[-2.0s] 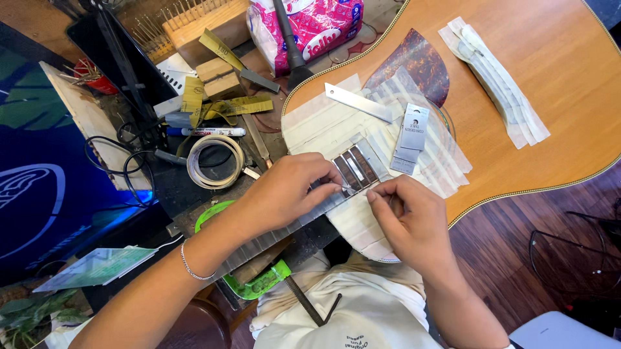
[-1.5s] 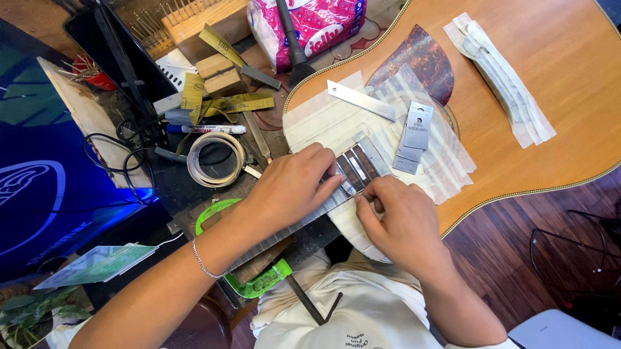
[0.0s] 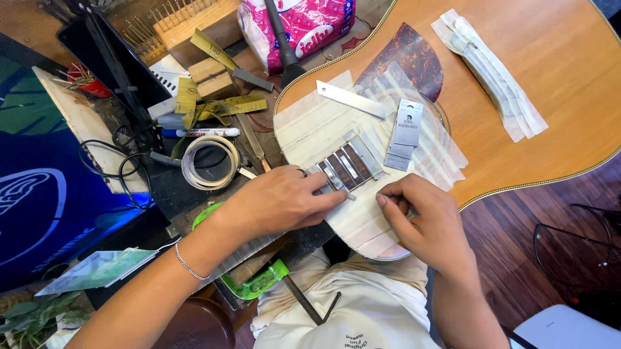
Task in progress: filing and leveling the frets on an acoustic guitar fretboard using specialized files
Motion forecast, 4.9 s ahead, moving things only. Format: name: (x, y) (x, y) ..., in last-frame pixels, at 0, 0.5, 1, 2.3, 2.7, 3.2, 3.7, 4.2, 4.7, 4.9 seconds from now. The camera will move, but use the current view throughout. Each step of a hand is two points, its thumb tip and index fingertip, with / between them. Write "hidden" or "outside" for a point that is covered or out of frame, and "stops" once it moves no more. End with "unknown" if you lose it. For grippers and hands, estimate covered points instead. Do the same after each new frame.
small gray metal fret file: (336, 181) (335, 181) (339, 187) (340, 191) (343, 190) (345, 183) (318, 143) (309, 144) (298, 146) hidden
left hand: (328, 210)/(338, 199) (329, 209)/(344, 197) (331, 207)/(332, 194) (330, 208)/(332, 191) (332, 208)/(332, 190) (337, 184)/(334, 179) (318, 152)/(313, 148) (299, 134)/(304, 138) (284, 139)/(310, 141) (278, 144)/(293, 160)
right hand: (381, 202)/(380, 196) (373, 201)/(374, 197) (361, 205)/(356, 198) (350, 188)/(352, 186) (351, 187)/(353, 185) (353, 180)/(353, 176) (365, 172)/(362, 175) (368, 168)/(366, 173) stops

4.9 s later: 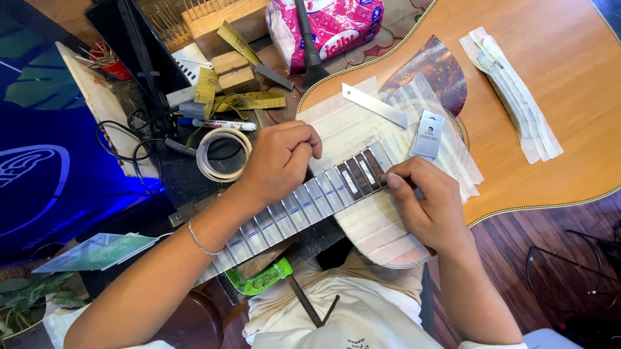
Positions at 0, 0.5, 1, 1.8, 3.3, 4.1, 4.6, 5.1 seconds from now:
left hand: (303, 142)/(316, 159) (322, 163)/(333, 162) (322, 162)/(328, 167) (325, 163)/(323, 166) (333, 166)/(314, 168) (321, 147)/(310, 148) (346, 189)/(332, 189) (354, 209)/(344, 205)
right hand: (389, 174)/(385, 181) (382, 178)/(382, 183) (380, 177)/(381, 181) (382, 174)/(381, 179) (372, 184)/(368, 219) (367, 197)/(362, 222) (385, 173)/(370, 199) (397, 212)/(391, 225)

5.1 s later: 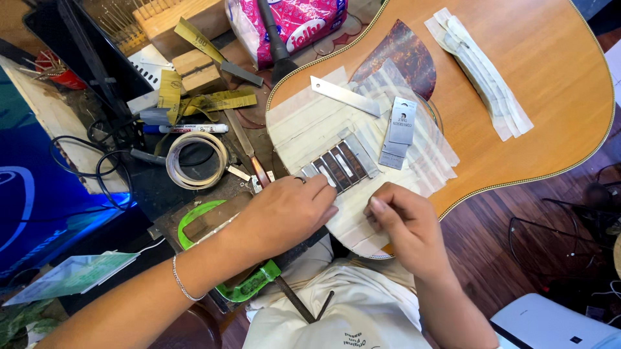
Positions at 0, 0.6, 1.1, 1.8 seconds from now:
left hand: (332, 204)/(322, 201) (325, 192)/(321, 190) (329, 190)/(321, 186) (302, 164)/(305, 164)
right hand: (375, 204)/(371, 217) (368, 202)/(366, 219) (365, 203)/(364, 218) (431, 266)/(393, 301)

